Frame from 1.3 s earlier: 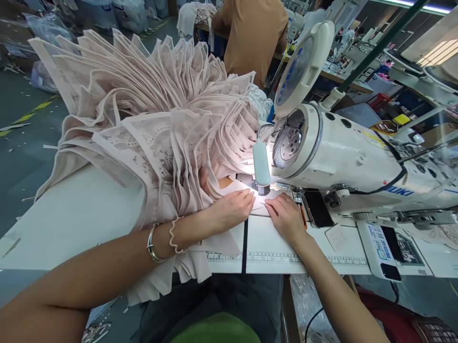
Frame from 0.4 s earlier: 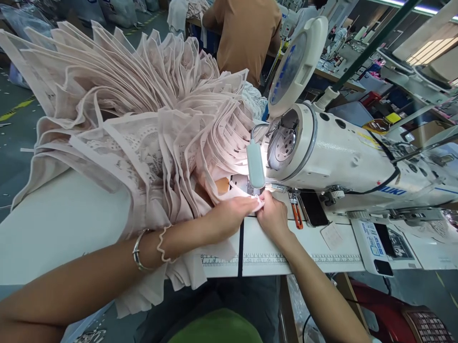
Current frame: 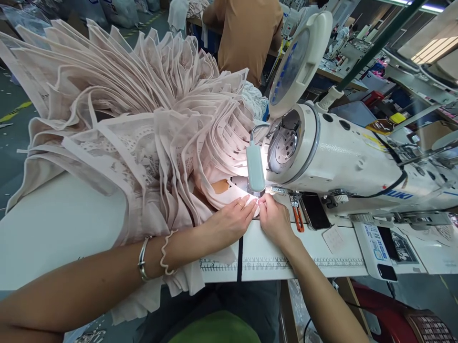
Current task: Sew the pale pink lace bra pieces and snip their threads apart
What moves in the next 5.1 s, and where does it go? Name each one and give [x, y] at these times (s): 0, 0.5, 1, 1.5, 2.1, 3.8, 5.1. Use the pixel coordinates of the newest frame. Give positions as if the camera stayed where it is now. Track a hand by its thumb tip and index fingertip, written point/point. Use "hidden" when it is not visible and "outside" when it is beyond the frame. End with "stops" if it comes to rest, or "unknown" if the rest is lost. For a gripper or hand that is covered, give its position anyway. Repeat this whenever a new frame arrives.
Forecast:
pale pink lace bra piece: [218, 198] [218, 197] [216, 188] [216, 188] [216, 187] [210, 186] [212, 192]
left hand: [245, 215]/[256, 206] [245, 208]/[250, 207] [250, 212]/[257, 205] [250, 210]/[258, 203] [247, 205]/[253, 202] [246, 200]/[250, 202] [246, 203]/[245, 207]
right hand: [262, 202]/[259, 205] [255, 210]/[251, 198] [268, 204]/[252, 195] [269, 204]/[253, 194] [266, 201]/[252, 195] [265, 203]/[256, 197] [261, 203]/[257, 207]

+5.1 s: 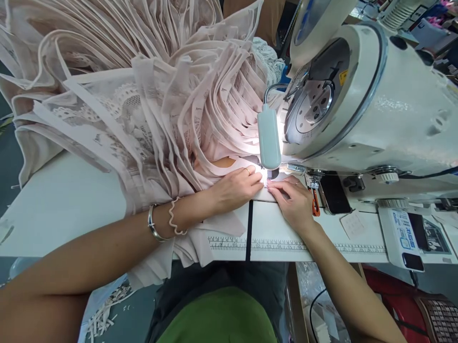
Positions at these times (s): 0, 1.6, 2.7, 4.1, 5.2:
pale pink lace bra piece: [218, 171] [219, 162] [220, 150] [222, 148] [228, 148]
left hand: [256, 184]/[255, 188] [254, 178]/[253, 180] [254, 168]/[252, 170] [253, 166]/[253, 170] [251, 165]/[258, 167]
right hand: [272, 184]/[268, 188] [278, 188]/[262, 178] [280, 180]/[265, 178] [279, 185]/[264, 170] [261, 188]/[256, 178]

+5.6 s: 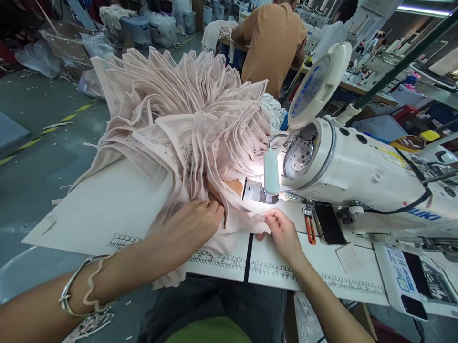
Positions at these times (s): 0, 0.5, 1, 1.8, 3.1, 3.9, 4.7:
pale pink lace bra piece: [236, 212] [236, 190] [238, 191] [235, 186] [232, 195] [229, 192] [232, 189]
left hand: [202, 215]/[211, 223] [253, 211]/[253, 220] [241, 215]/[254, 210] [253, 201]/[251, 204] [256, 218]/[269, 213] [255, 207]/[256, 210] [262, 213]/[271, 209]
right hand: [264, 213]/[263, 222] [264, 222]/[268, 227] [291, 208]/[291, 212] [275, 208]/[274, 210] [275, 211]/[270, 211] [268, 212]/[265, 204] [280, 210]/[266, 199]

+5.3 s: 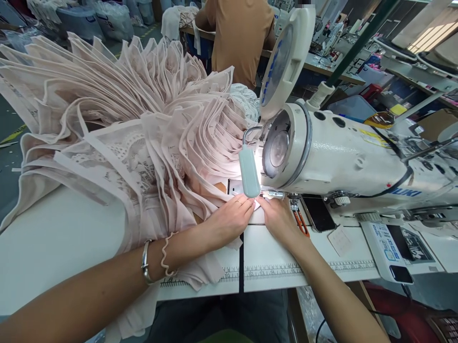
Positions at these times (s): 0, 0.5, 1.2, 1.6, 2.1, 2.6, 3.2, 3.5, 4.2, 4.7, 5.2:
pale pink lace bra piece: [213, 193] [213, 191] [207, 193] [209, 193] [213, 194] [213, 192] [211, 190] [211, 190] [211, 183] [211, 181] [212, 177]
left hand: [249, 212]/[256, 206] [248, 211]/[254, 205] [245, 199]/[244, 204] [246, 206]/[247, 207] [245, 211]/[242, 218] [245, 209]/[244, 212] [238, 212]/[248, 206] [241, 218]/[249, 207] [243, 201]/[243, 202] [239, 197]/[240, 200] [242, 195]/[242, 195]
right hand: [263, 204]/[252, 199] [261, 204]/[252, 201] [268, 207]/[252, 199] [263, 207]/[255, 202] [257, 207]/[255, 216] [264, 216]/[251, 210] [267, 212]/[252, 211] [268, 213]/[253, 211] [265, 209]/[250, 200] [267, 206]/[253, 197] [265, 200]/[255, 199]

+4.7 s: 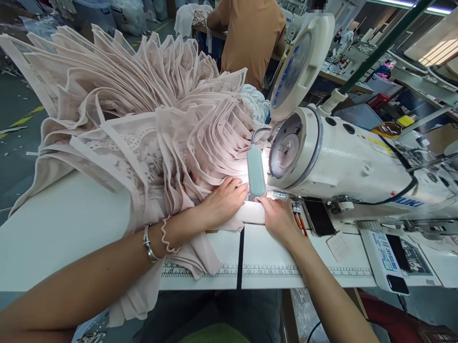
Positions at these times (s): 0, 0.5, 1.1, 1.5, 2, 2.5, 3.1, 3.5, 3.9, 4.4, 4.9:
pale pink lace bra piece: [215, 178] [216, 174] [215, 172] [217, 173] [217, 173] [218, 172] [218, 169] [220, 174] hidden hidden hidden
pale pink lace bra piece: hidden hidden hidden hidden hidden hidden [208, 239] [220, 200] [212, 185] [220, 192] [220, 190]
left hand: [242, 196]/[243, 199] [245, 194]/[245, 194] [245, 195]/[245, 194] [244, 195]/[246, 191] [245, 194]/[248, 191] [245, 193]/[245, 194] [243, 187]/[241, 194] [195, 204]/[210, 196] [222, 209]/[230, 208] [217, 217]/[238, 212] [238, 211]/[237, 213]
right hand: [269, 207]/[255, 197] [267, 201]/[256, 199] [272, 206]/[257, 198] [271, 207]/[257, 201] [266, 203]/[253, 195] [267, 205]/[254, 197] [268, 198]/[267, 198] [284, 208]/[284, 207] [284, 211]/[284, 209] [270, 208]/[268, 205] [273, 212]/[266, 207]

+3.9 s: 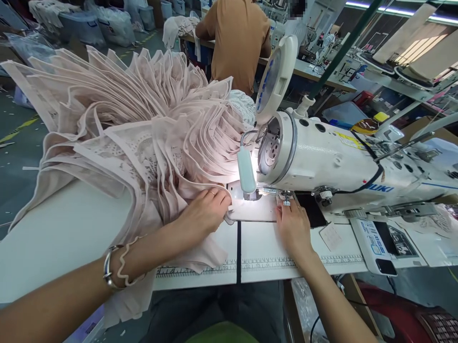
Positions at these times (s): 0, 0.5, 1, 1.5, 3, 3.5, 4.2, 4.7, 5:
pale pink lace bra piece: [208, 187] [216, 193] [216, 191] [212, 192] [213, 198] [212, 195] [211, 194] [213, 189] [212, 188]
left hand: [218, 209]/[226, 208] [214, 217]/[234, 210] [233, 209]/[233, 212] [234, 204]/[236, 205] [242, 211]/[250, 211] [242, 212]/[251, 208] [241, 208]/[242, 213] [245, 211]/[252, 206] [244, 210]/[251, 206]
right hand: [278, 207]/[277, 205] [264, 205]/[262, 202] [267, 208]/[261, 204] [273, 209]/[265, 205] [253, 213]/[250, 201] [251, 212]/[249, 200] [257, 207]/[246, 200] [264, 203]/[249, 197] [261, 202]/[249, 197]

